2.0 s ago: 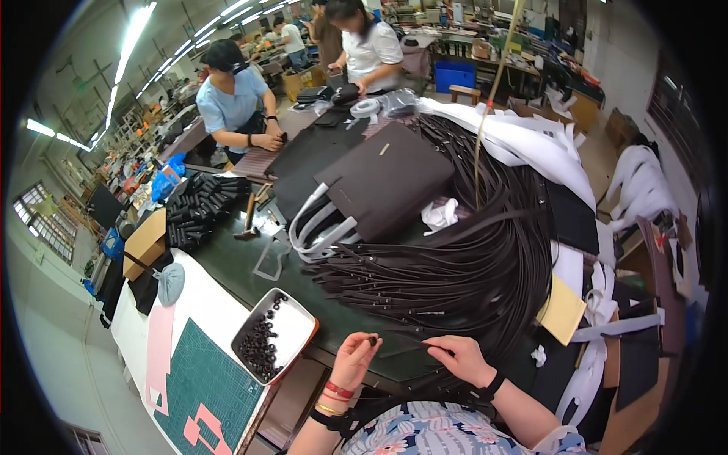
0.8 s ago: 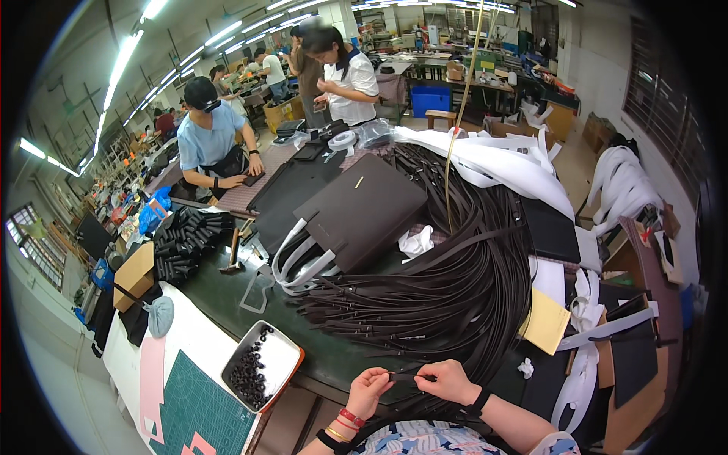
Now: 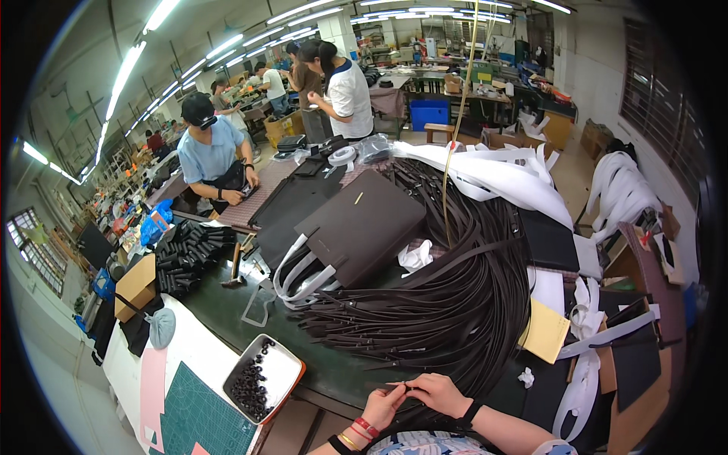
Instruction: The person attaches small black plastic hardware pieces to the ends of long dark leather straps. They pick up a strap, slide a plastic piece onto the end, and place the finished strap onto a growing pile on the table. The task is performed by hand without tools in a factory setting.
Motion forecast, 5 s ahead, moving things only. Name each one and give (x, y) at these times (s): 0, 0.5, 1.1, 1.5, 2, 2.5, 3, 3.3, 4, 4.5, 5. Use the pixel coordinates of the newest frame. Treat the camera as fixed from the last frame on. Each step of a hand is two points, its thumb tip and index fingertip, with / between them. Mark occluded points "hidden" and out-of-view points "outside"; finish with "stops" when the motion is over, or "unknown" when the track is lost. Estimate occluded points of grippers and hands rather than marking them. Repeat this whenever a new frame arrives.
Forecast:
dark leather strap: (414, 389) (419, 387) (423, 382) (421, 382) (416, 384) (418, 373) (435, 371) (433, 370) hidden hidden hidden
small black plastic loop: (406, 388) (414, 386) (415, 381) (418, 381) (412, 383) (405, 374) (386, 366) (391, 370) hidden hidden hidden
dark leather strap: hidden hidden hidden hidden hidden hidden hidden hidden (421, 399) (410, 386) (420, 386)
small black plastic loop: hidden hidden hidden hidden hidden hidden hidden hidden hidden (290, 365) (410, 385)
left hand: (399, 387)/(401, 384) (409, 381)/(412, 384) (407, 379)/(409, 376) (411, 381)/(414, 379) (407, 378)/(412, 381) (395, 371)/(399, 378) (375, 364)/(379, 366) (374, 369)/(382, 381) (264, 364)/(264, 360) (293, 367)/(294, 363) (403, 384)/(413, 379)
right hand: (410, 395)/(408, 384) (415, 395)/(417, 384) (422, 385)/(420, 380) (417, 390)/(418, 380) (410, 392)/(417, 383) (424, 383)/(423, 373) (455, 385)/(454, 380) (430, 405)/(430, 401) (430, 404)/(420, 400) (417, 395)/(415, 389) (420, 389)/(410, 377)

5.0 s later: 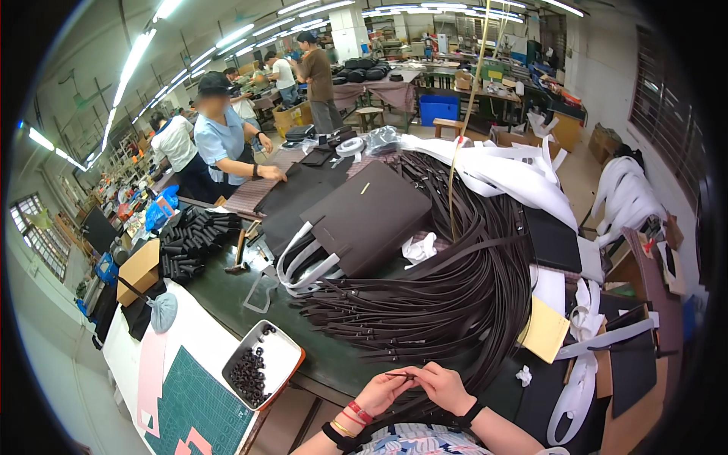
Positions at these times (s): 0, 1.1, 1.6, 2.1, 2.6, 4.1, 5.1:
dark leather strap: (419, 378) (425, 380) (423, 377) (422, 376) (424, 378) (418, 357) hidden
small black plastic loop: (409, 377) (402, 378) (416, 375) (420, 374) (422, 377) (392, 357) hidden
left hand: (403, 376)/(412, 371) (396, 381)/(400, 372) (409, 373)/(416, 371) (413, 371)/(417, 374) (413, 371)/(415, 378) (302, 355)/(302, 348) (354, 373)/(350, 360)
right hand: (419, 381)/(409, 369) (427, 386)/(430, 377) (420, 383)/(417, 367) (421, 381)/(423, 372) (426, 383)/(431, 377) (403, 392)/(402, 388) (407, 377)/(406, 383)

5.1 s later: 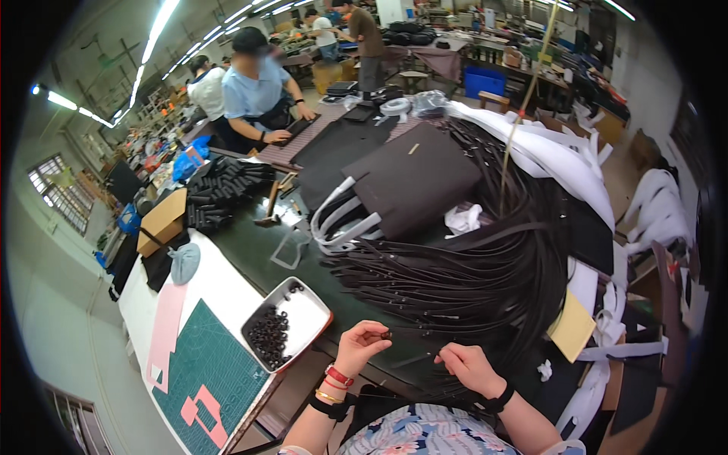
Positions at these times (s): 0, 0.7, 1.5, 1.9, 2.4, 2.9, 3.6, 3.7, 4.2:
dark leather strap: (439, 357) (427, 366) hidden hidden hidden (451, 342) (455, 344) (457, 344) (451, 349)
small black plastic loop: (386, 334) hidden hidden hidden hidden (445, 340) (447, 339) (448, 340) (445, 348)
left hand: (387, 343)/(386, 329) (416, 372)/(420, 364) (445, 386)/(443, 371) (447, 377)/(441, 363) (425, 361)/(434, 336) (438, 334)/(446, 334) (441, 338)/(447, 336) (440, 339)/(446, 336) (439, 346)/(440, 336)
right hand: (443, 355)/(440, 361) (431, 375)/(428, 374) (434, 380)/(436, 367) (433, 378)/(432, 373) (453, 371)/(452, 369) (448, 352)/(454, 340) (450, 349)/(457, 343) (452, 349)/(458, 344) (452, 355)/(457, 349)

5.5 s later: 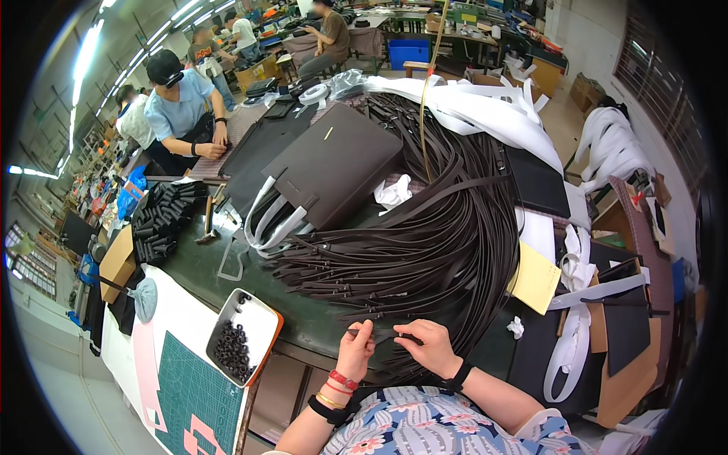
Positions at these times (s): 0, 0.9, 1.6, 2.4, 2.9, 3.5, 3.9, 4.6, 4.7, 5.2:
dark leather strap: (398, 334) (401, 336) (413, 334) (404, 338) (389, 328) (395, 328) stops
small black plastic loop: (373, 334) (356, 326) (344, 318) (373, 324) (385, 326) hidden hidden (389, 330) (389, 330) hidden
left hand: (365, 325)/(366, 332) (357, 326)/(361, 319) (328, 308)/(341, 318) (362, 317)/(368, 322) (379, 320)/(379, 331) (386, 321)/(385, 328) (391, 321)/(394, 326) (386, 325)/(390, 338) (388, 329)/(392, 340) (388, 331)/(395, 335)
right hand: (398, 341)/(399, 330) (403, 345)/(403, 332) (413, 339)/(415, 330) (401, 346)/(405, 334) (389, 336)/(392, 333) (390, 333)/(391, 327) (399, 334)/(394, 319) (392, 332)/(386, 325) (392, 333)/(387, 326) (392, 336)/(389, 332)

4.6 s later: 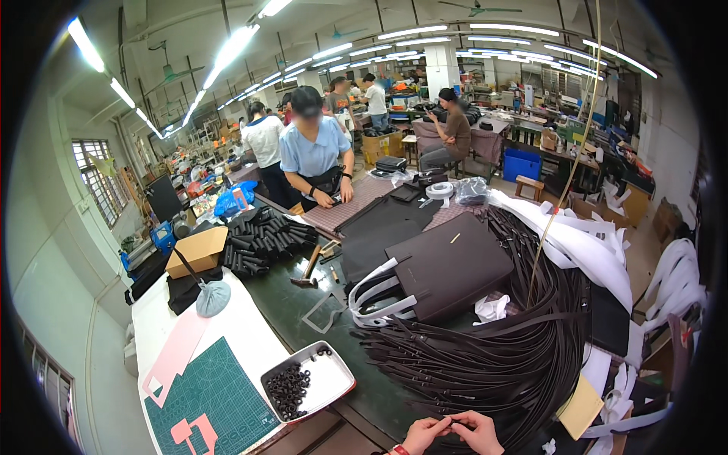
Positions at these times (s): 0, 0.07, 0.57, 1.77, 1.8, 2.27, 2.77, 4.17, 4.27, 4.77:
dark leather strap: (454, 423) (454, 423) (454, 427) (448, 419) (448, 419) (457, 425) (459, 420) (472, 429) (469, 427) hidden
small black plastic loop: (450, 423) (451, 423) hidden hidden hidden (454, 425) (456, 417) (436, 419) (437, 412) hidden
left hand: (449, 419)/(446, 430) (449, 422)/(446, 432) (449, 424)/(452, 429) (443, 412)/(442, 421) (443, 412)/(441, 421) (450, 416)/(447, 424) (447, 411)/(447, 419) (438, 440)/(443, 430) (441, 445)/(448, 436) (443, 436)/(441, 440)
right hand: (455, 425)/(453, 418) (455, 426)/(453, 419) (455, 428)/(453, 424) (447, 424)/(451, 418) (446, 425)/(450, 419) (454, 430)/(459, 423) (456, 426)/(462, 418) (478, 444)/(479, 443) (477, 443)/(477, 442) (473, 439)/(472, 435)

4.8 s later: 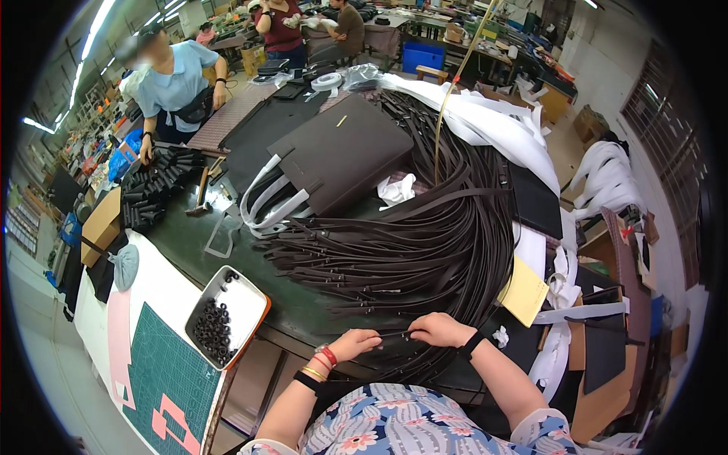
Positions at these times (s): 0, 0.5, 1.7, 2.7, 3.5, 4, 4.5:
dark leather strap: (407, 333) (409, 325) (415, 323) (416, 324) (416, 324) (418, 321) (412, 322)
small black plastic loop: hidden hidden (404, 330) (370, 306) (406, 325) (411, 320) (404, 323)
left hand: (380, 340)/(381, 345) (298, 312)/(297, 304) (394, 330)/(400, 327) (364, 306)/(374, 302) (400, 325)/(405, 322) (406, 323)/(410, 325) (400, 316)/(399, 322)
right hand: (414, 338)/(411, 333) (414, 326)/(414, 325) (414, 324)/(411, 317) (420, 325)/(421, 331) (413, 333)/(413, 327) (414, 327)/(415, 323) (407, 326)/(410, 316)

